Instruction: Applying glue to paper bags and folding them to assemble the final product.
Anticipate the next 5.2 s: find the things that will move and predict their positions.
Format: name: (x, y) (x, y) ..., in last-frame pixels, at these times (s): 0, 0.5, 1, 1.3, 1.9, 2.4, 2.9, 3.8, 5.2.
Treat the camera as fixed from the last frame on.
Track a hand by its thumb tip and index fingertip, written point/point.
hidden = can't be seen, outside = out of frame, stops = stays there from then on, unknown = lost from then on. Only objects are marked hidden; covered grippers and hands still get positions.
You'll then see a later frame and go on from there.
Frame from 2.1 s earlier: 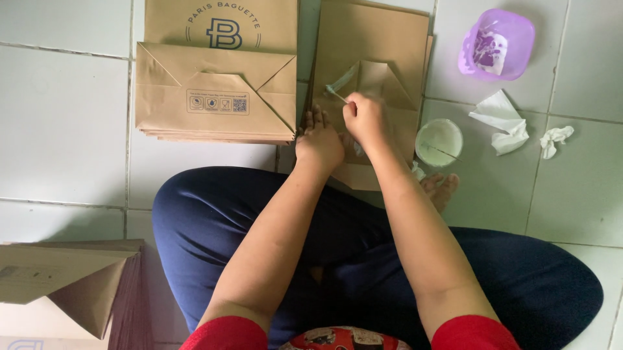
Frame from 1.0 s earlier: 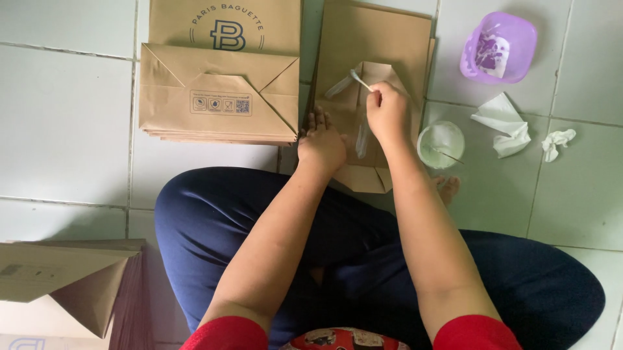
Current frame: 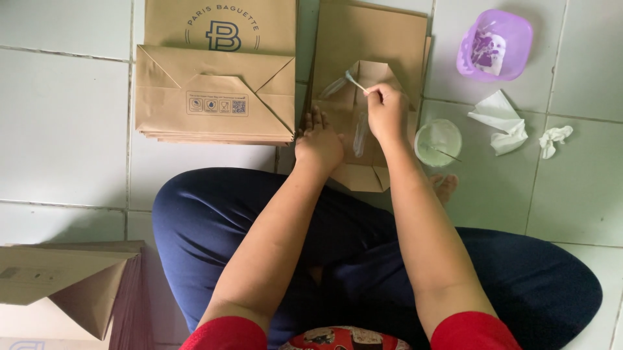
wooden glue applicator with blue tip: (357, 84) (422, 79) (460, 142) (452, 140) (464, 137) (382, 78) (387, 75) (387, 76) (371, 81)
left hand: (340, 135)/(323, 115) (342, 136)/(323, 116) (348, 132)/(325, 124) (340, 136)/(322, 115) (340, 137)/(321, 115) (342, 130)/(322, 130) (339, 136)/(320, 116) stops
right hand: (372, 94)/(364, 95) (442, 91)/(430, 92) (482, 148)/(472, 151) (467, 145)/(461, 151) (489, 143)/(477, 145) (396, 91)/(396, 96) (394, 89)/(400, 94) (390, 91)/(391, 95) (372, 96)/(370, 99)

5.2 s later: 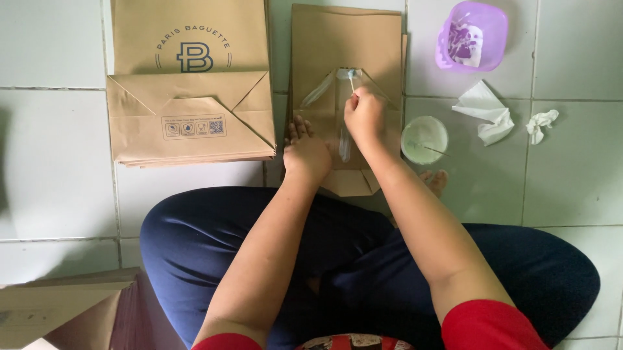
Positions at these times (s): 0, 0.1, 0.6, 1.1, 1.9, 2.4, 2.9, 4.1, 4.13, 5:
wooden glue applicator with blue tip: (352, 84) (349, 83) (351, 83) (350, 85) (370, 76) (370, 75) (370, 79) (349, 76) (349, 75) (356, 69)
right hand: (355, 98)/(354, 101) (352, 98)/(350, 101) (351, 99)/(343, 102) (353, 101)/(355, 101) (378, 85)/(375, 86) (376, 86)/(375, 89) (376, 89)/(376, 94) (357, 86)/(354, 88) (359, 83)/(356, 85) (370, 77)/(362, 84)

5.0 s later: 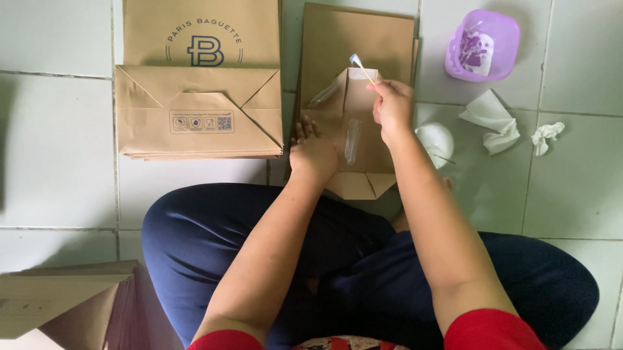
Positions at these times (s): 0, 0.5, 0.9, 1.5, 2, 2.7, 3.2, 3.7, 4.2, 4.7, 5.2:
wooden glue applicator with blue tip: (365, 71) (468, 69) (447, 139) (437, 136) (436, 139) (442, 132) (423, 140) (422, 98) (394, 86) (394, 79) (391, 78)
right hand: (379, 80)/(370, 86) (487, 78)/(478, 86) (456, 146)/(455, 148) (443, 129)/(440, 127) (453, 125)/(460, 127) (470, 126)/(466, 129) (441, 127)/(442, 128) (442, 96)/(449, 94) (414, 79)/(420, 80) (415, 69)/(417, 69) (407, 70)/(406, 70)

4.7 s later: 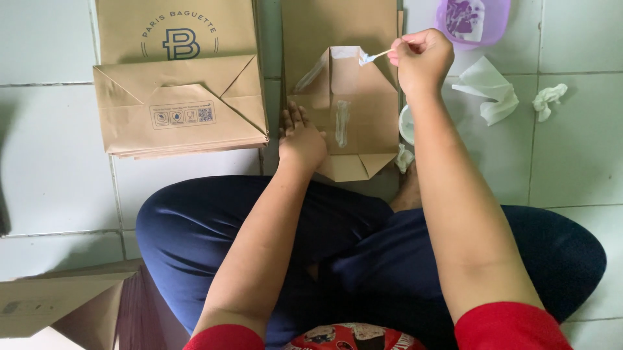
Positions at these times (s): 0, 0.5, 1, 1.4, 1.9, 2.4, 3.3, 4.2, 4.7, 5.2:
wooden glue applicator with blue tip: (380, 54) (377, 54) (393, 76) (390, 77) (372, 51) (378, 64) (371, 54) (385, 68) (380, 74) (369, 66)
right hand: (401, 42)/(403, 41) (392, 44)/(390, 43) (404, 57)/(400, 60) (397, 61)/(393, 64) (388, 43)/(386, 46) (386, 55)/(385, 57) (378, 47)/(382, 50) (395, 52)/(395, 57) (386, 57)/(383, 62) (378, 56)/(372, 60)

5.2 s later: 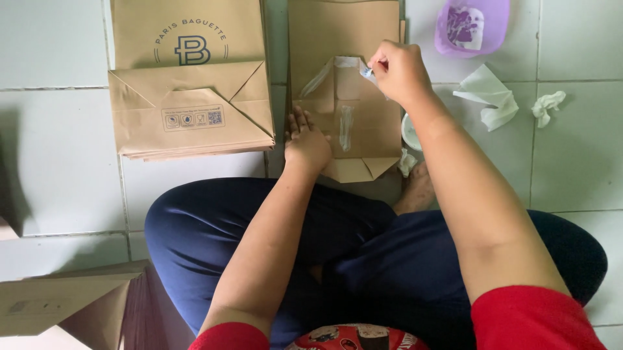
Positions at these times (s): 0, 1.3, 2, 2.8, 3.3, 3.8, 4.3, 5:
wooden glue applicator with blue tip: (371, 72) (411, 90) (433, 119) (445, 129) stops
left hand: (326, 136)/(303, 111) (325, 137)/(302, 111) (301, 118)/(309, 97) (309, 142)/(310, 140) (300, 148)/(301, 127) (304, 141)/(305, 127) (309, 141)/(309, 128) (319, 136)/(317, 106)
right hand: (380, 61)/(374, 65) (419, 71)/(422, 74) (441, 118)/(442, 119) (356, 88)/(346, 92) (338, 122)/(323, 122) (333, 121)/(322, 121) (351, 145)/(344, 147) (374, 124)/(362, 111)

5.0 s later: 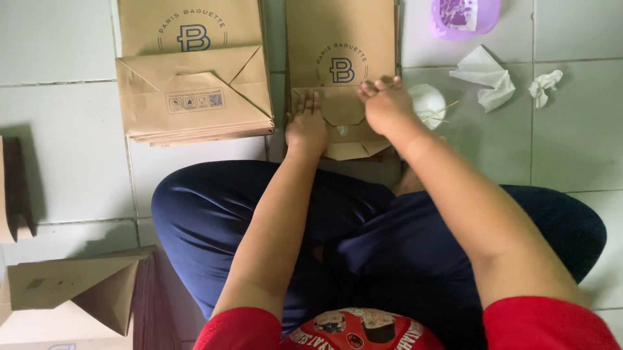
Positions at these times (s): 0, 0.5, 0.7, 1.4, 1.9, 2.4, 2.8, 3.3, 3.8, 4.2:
brown paper bag: (342, 72) (341, 76) (341, 76) (344, 78) (343, 75) (343, 74) (339, 62) (342, 55) (336, 43) (335, 46)
left hand: (318, 123)/(315, 94) (308, 120)/(314, 95) (309, 120)/(315, 94) (311, 122)/(315, 95) (321, 124)/(316, 92) (326, 123)/(317, 89) (345, 138)/(321, 105) (314, 128)/(290, 106) (309, 126)/(302, 114) (323, 145)/(318, 143)
right hand: (370, 109)/(359, 98) (405, 104)/(380, 106) (397, 124)/(367, 111) (349, 118)/(333, 101) (363, 114)/(340, 98) (368, 123)/(350, 103) (374, 123)/(359, 94) (350, 143)/(362, 147) (358, 145)/(353, 121) (366, 132)/(369, 113)

